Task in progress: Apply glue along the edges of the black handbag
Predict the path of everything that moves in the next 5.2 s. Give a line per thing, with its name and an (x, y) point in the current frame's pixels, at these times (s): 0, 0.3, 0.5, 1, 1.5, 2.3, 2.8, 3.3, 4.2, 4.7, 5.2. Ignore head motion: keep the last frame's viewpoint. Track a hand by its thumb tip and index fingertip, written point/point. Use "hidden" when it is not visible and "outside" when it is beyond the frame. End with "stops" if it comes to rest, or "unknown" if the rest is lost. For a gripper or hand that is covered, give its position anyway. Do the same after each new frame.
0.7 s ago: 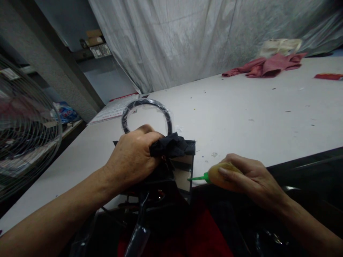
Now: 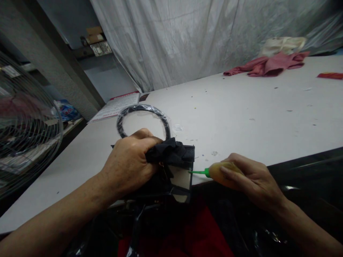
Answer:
black handbag with ring handles: (159, 180) (159, 186) (159, 188) (159, 190) (158, 191) (159, 205) (149, 186) (166, 168) (166, 173) stops
yellow glue bottle with green nozzle: (222, 173) (224, 174) (224, 175) (225, 179) (222, 165) (226, 179) (235, 173) (266, 175) (224, 154) (221, 156) (221, 156)
crumpled black cloth: (166, 153) (166, 156) (165, 157) (165, 157) (165, 159) (166, 172) (151, 153) (169, 150) (169, 159) stops
left hand: (156, 156)/(164, 155) (156, 160)/(166, 159) (156, 162)/(165, 164) (154, 166)/(163, 161) (154, 168)/(164, 165) (157, 174)/(163, 174) (146, 152)/(150, 148) (160, 155)/(166, 148) (159, 165)/(171, 164) (157, 165)/(167, 169) (157, 165)/(166, 169)
right hand: (221, 168)/(225, 177) (224, 168)/(227, 177) (226, 170)/(227, 180) (224, 172)/(225, 179) (221, 161)/(221, 164) (226, 175)/(226, 181) (237, 166)/(236, 167) (271, 165)/(272, 165) (222, 149)/(223, 154) (219, 151)/(222, 157) (220, 151)/(225, 158)

